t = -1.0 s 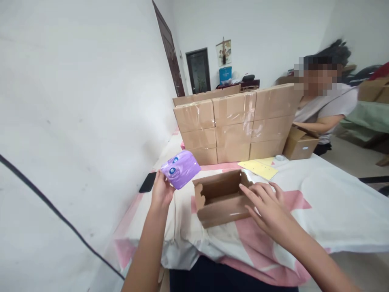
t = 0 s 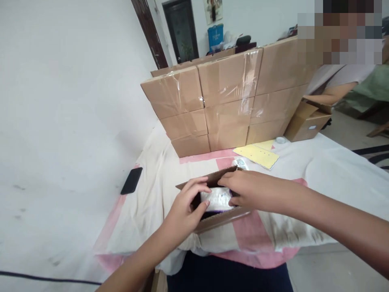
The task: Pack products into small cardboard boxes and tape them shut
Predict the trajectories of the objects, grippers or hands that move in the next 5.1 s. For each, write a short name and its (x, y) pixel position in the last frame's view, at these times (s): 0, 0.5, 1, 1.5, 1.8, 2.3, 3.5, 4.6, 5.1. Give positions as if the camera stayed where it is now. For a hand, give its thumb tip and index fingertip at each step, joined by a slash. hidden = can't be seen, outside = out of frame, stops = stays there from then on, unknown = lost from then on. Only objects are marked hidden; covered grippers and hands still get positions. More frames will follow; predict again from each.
small cardboard box: (213, 203) (208, 198) (211, 207) (212, 224) (209, 229) (215, 226) (213, 212) (216, 203) (215, 202)
purple tissue pack: (216, 200) (210, 197) (203, 194) (199, 189) (189, 184) (205, 210) (216, 205) hidden hidden
white tape dispenser: (241, 164) (241, 164) (241, 164) (241, 164) (241, 164) (241, 164) (241, 164) (243, 171) (241, 170)
left hand: (206, 200)/(211, 195) (198, 213)/(200, 208) (197, 213)/(185, 175) (197, 195)/(182, 177) (188, 196)/(172, 177) (183, 220)/(174, 185) (173, 209)/(194, 199) (208, 219)/(212, 198) unknown
right hand: (230, 202)/(218, 191) (224, 204)/(207, 188) (211, 196)/(203, 168) (199, 184)/(196, 153) (197, 211)/(184, 162) (222, 218)/(188, 193) (252, 214)/(231, 188) (249, 171)/(252, 175) (243, 172)/(245, 175)

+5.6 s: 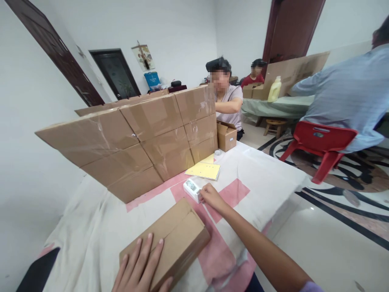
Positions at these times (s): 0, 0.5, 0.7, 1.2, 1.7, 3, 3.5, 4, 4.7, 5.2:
small cardboard box: (165, 245) (166, 245) (166, 244) (165, 243) (165, 243) (167, 256) (161, 279) (163, 280) (162, 270) (159, 265)
strip of clear tape: hidden hidden hidden hidden hidden (212, 222) outside (172, 274) (164, 236) (166, 231)
right hand: (200, 192)/(202, 196) (201, 192)/(204, 197) (201, 193)/(205, 197) (204, 196)/(209, 199) (202, 193)/(208, 192) (211, 224)/(224, 231) outside (174, 234)/(164, 219) (179, 225)/(169, 224) (179, 225)/(170, 224)

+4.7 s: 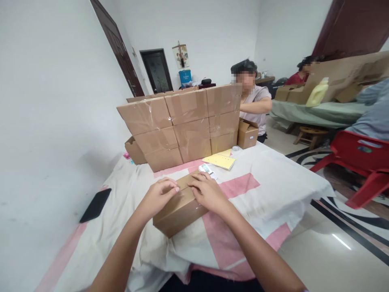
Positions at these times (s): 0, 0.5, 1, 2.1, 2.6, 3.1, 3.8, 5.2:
small cardboard box: (181, 204) (179, 202) (179, 199) (260, 164) (248, 134) (223, 130) hidden hidden
strip of clear tape: (183, 191) (184, 189) (185, 190) (264, 153) hidden hidden hidden hidden
left hand: (178, 187)/(177, 194) (184, 190)/(180, 188) (182, 185)/(182, 181) (164, 235)/(165, 222) unknown
right hand: (194, 188)/(186, 186) (194, 188)/(187, 186) (195, 189)/(188, 184) (241, 170)/(252, 156) (242, 138)/(257, 133) (197, 142)/(196, 135) (142, 160)/(150, 151) unknown

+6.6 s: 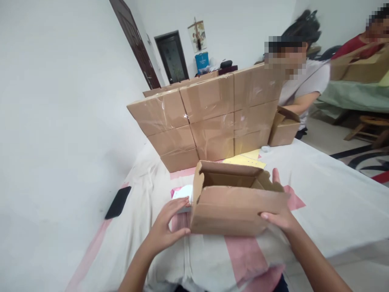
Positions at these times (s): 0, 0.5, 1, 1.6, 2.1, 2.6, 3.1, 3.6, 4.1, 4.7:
small cardboard box: (236, 200) (212, 218) (213, 227) (207, 232) (203, 235) (186, 249) (179, 241) (176, 237) (179, 239) (182, 227)
pink and blue wet wipes pack: (182, 195) (191, 188) (188, 208) (204, 208) (205, 209) (188, 205) (169, 207) (165, 205) (192, 216) hidden
left hand: (188, 227)/(188, 200) (188, 197)/(189, 179) (173, 238)/(180, 179) (191, 226)/(200, 191) (191, 224)/(200, 191) (187, 217)/(191, 185) (169, 214)/(173, 182) (167, 208)/(168, 179) (184, 233)/(193, 198) unknown
right hand: (258, 208)/(276, 170) (241, 237)/(246, 186) (228, 239)/(230, 191) (227, 245)/(226, 195) (225, 247)/(224, 195) (208, 225)/(210, 219) (204, 221)/(203, 211) (201, 233)/(200, 212) (207, 238)/(204, 238) (213, 235)/(214, 214)

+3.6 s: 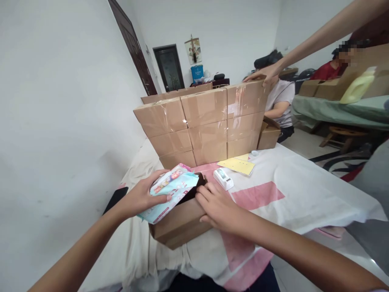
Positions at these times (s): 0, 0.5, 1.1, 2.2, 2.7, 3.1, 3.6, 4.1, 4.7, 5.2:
small cardboard box: (181, 217) (184, 215) (187, 205) stops
pink and blue wet wipes pack: (170, 192) (193, 201) hidden hidden hidden hidden hidden hidden hidden hidden
left hand: (173, 194)/(171, 173) (185, 218)/(192, 189) unknown
right hand: (200, 218)/(198, 201) (205, 219)/(203, 219) (210, 216)/(211, 197) (230, 175)/(228, 178) (226, 176)/(228, 177) (228, 177)/(231, 181) (228, 178)/(233, 184) (230, 179)/(232, 182) (227, 180)/(231, 185) (229, 181)/(232, 186)

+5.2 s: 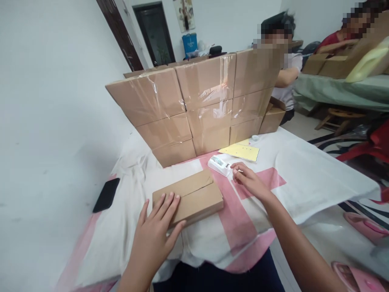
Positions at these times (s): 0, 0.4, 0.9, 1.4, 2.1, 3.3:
small cardboard box: (188, 200) (186, 201) (180, 203) (184, 200) (187, 195) (181, 197)
strip of clear tape: (233, 170) (196, 229) (179, 221) (182, 195) (188, 192) (187, 192)
left hand: (180, 218)/(180, 196) (195, 232)/(191, 215) (167, 228)/(171, 232) (175, 194)/(175, 201) (185, 195)/(182, 197) (185, 194)/(180, 181)
right hand: (231, 171)/(234, 175) (203, 233)/(203, 240) (199, 195)/(191, 184) (194, 193)/(187, 184) stops

